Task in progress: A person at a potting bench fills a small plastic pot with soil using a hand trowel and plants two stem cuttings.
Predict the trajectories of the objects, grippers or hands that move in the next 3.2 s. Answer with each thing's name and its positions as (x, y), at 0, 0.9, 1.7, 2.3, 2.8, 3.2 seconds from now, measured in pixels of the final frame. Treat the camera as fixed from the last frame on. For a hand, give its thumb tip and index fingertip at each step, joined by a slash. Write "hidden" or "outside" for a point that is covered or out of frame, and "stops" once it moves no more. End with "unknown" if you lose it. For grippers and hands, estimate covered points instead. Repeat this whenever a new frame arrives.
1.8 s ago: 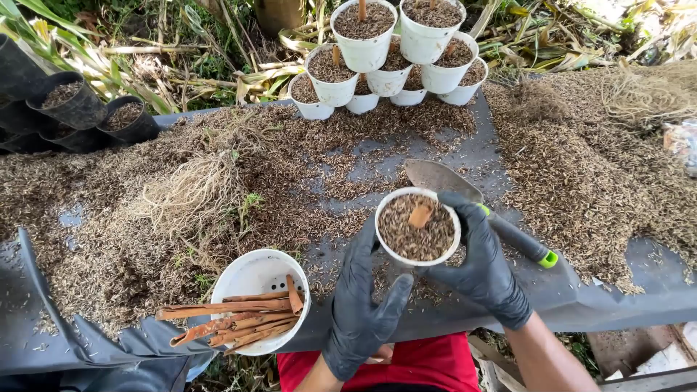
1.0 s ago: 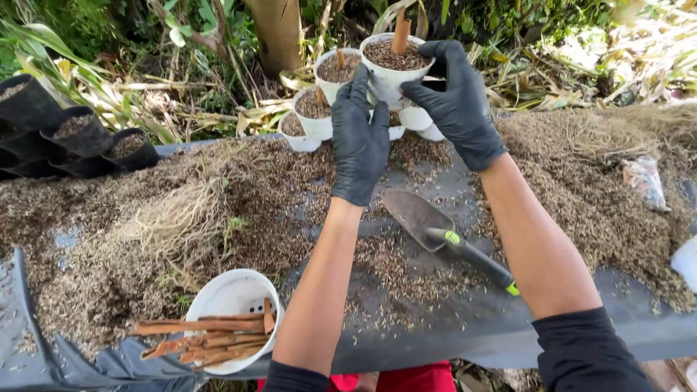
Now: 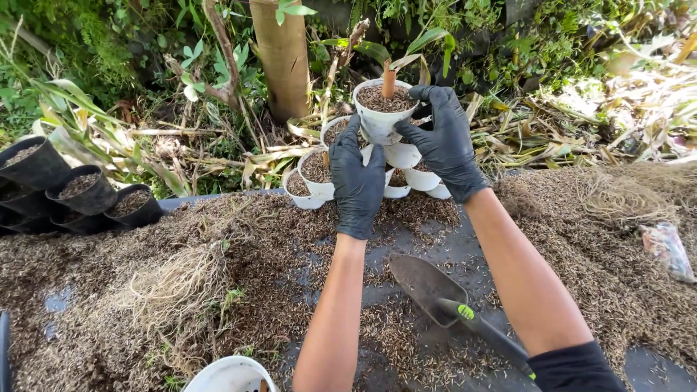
white pot with soil and a stem cutting: (384, 109) (382, 110) (380, 106) (378, 105) (381, 126) (381, 126)
left hand: (380, 144)/(358, 116) (388, 149)/(346, 126) (377, 145)/(352, 116) (376, 138)/(352, 115) (381, 140)/(340, 111) (393, 148)/(338, 118)
right hand: (392, 118)/(414, 90) (392, 121)/(396, 102) (391, 116)/(396, 100) (391, 116)/(395, 102) (406, 120)/(415, 91) (452, 153)/(461, 130)

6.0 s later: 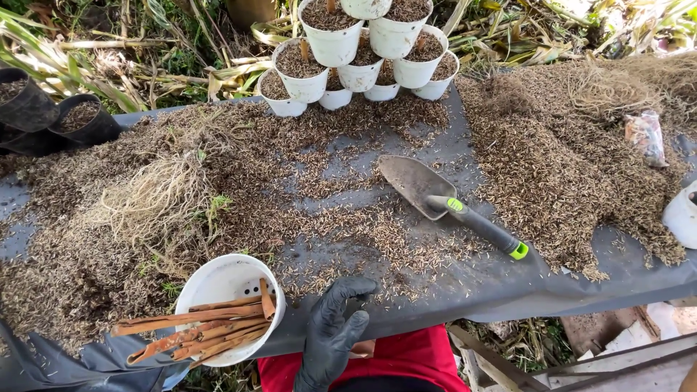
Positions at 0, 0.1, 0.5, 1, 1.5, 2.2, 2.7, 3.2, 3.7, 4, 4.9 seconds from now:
white plastic pot with drainage holes: (684, 212) (684, 212) outside outside (427, 260) (342, 278) (330, 281) (333, 276) (336, 274) (336, 275) (327, 293)
hand trowel with grey and green handle: (449, 204) (449, 204) (449, 204) (449, 204) (449, 204) (451, 206) (430, 222) (515, 143) (500, 112) (471, 116) (322, 145)
left hand: (367, 308)/(373, 289) (367, 308)/(373, 289) (366, 307)/(371, 286) (366, 311)/(373, 291) (407, 301)/(362, 241) (382, 294)/(325, 244) (374, 300)/(311, 257) (375, 297)/(307, 259) (376, 297)/(305, 261) (376, 300)/(310, 262) (384, 313)/(320, 269)

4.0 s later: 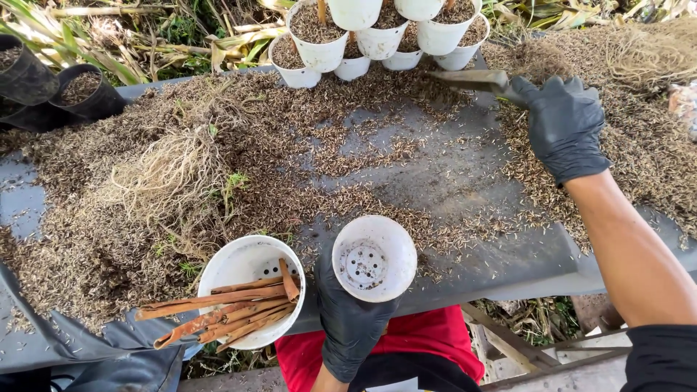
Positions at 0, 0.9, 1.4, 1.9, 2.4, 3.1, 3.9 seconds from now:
white plastic pot with drainage holes: (374, 258) (371, 279) (366, 281) (353, 285) (349, 285) (361, 266) (354, 236)
hand trowel with grey and green handle: (501, 85) (339, 118) (346, 134) (364, 133) (309, 185) (353, 152) (451, 178)
left hand: (400, 280)/(333, 241) (410, 293)/(345, 248) (411, 293)/(344, 252) (409, 295)/(337, 258) (410, 294)/(342, 255) (395, 279)/(340, 231) (390, 245)/(327, 210)
right hand: (521, 80)/(525, 81) (361, 122)/(346, 103) (371, 138)/(351, 119) (392, 135)/(375, 123) (340, 183)/(321, 176) (388, 162)/(367, 139) (518, 185)/(471, 162)

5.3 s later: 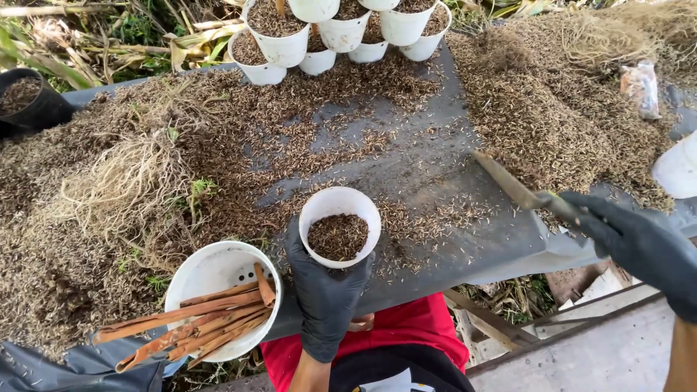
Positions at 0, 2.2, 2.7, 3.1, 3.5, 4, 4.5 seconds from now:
hand trowel with grey and green handle: (536, 199) (403, 163) (427, 164) (440, 184) (465, 141) (528, 139) (524, 136)
left hand: (371, 247)/(307, 208) (367, 246)/(305, 214) (369, 252)/(294, 223) (370, 251)/(299, 219) (372, 253)/(310, 213) (372, 251)/(310, 213) (370, 254)/(299, 215)
right hand: (583, 225)/(566, 198) (455, 137)/(482, 135) (466, 175)/(450, 136) (477, 202)/(466, 168) (496, 156)/(491, 141) (553, 144)/(551, 155) (533, 145)/(547, 135)

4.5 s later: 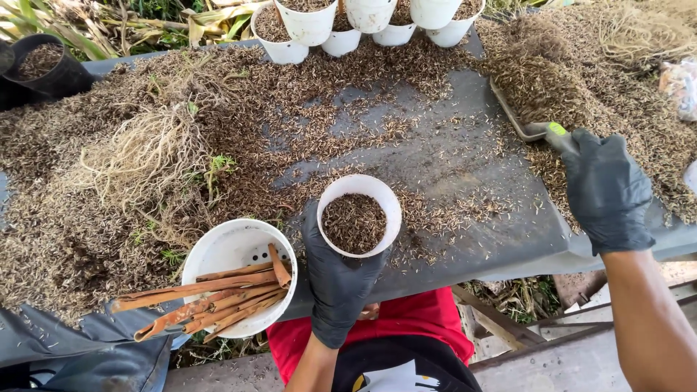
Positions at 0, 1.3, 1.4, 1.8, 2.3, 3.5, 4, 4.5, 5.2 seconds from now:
hand trowel with grey and green handle: (551, 132) (434, 176) (433, 171) (465, 147) (479, 143) (460, 183) (473, 176) (516, 98) (545, 127)
left hand: (387, 243)/(317, 200) (381, 240)/(320, 203) (382, 240)/(321, 204) (384, 242)/(319, 203) (386, 243)/(322, 203) (391, 246)/(328, 200) (389, 248)/(331, 201) (392, 247)/(333, 200) (391, 249)/(327, 202)
right hand: (561, 141)/(575, 132) (530, 131)/(480, 136) (553, 78)/(514, 109) (496, 118)/(533, 154) (524, 167)/(510, 129) (500, 209)/(486, 175) (512, 204)/(503, 173) (554, 104)/(550, 108) (556, 137)/(568, 131)

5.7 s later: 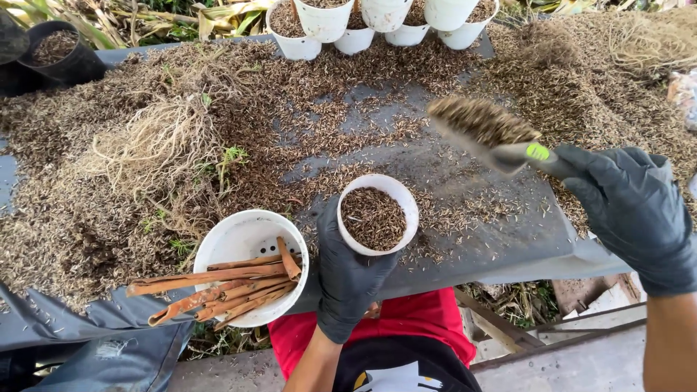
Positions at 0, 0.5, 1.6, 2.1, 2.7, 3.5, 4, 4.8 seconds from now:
hand trowel with grey and green handle: (531, 152) (470, 179) (532, 124) (509, 88) (479, 71) (434, 59) (402, 55) (378, 62)
right hand: (566, 180)/(564, 147) (508, 181)/(567, 194) (550, 150)/(566, 128) (525, 107)/(534, 92) (504, 72)/(499, 59) (440, 68)/(449, 36) (425, 59)/(405, 41) (401, 64)/(392, 48)

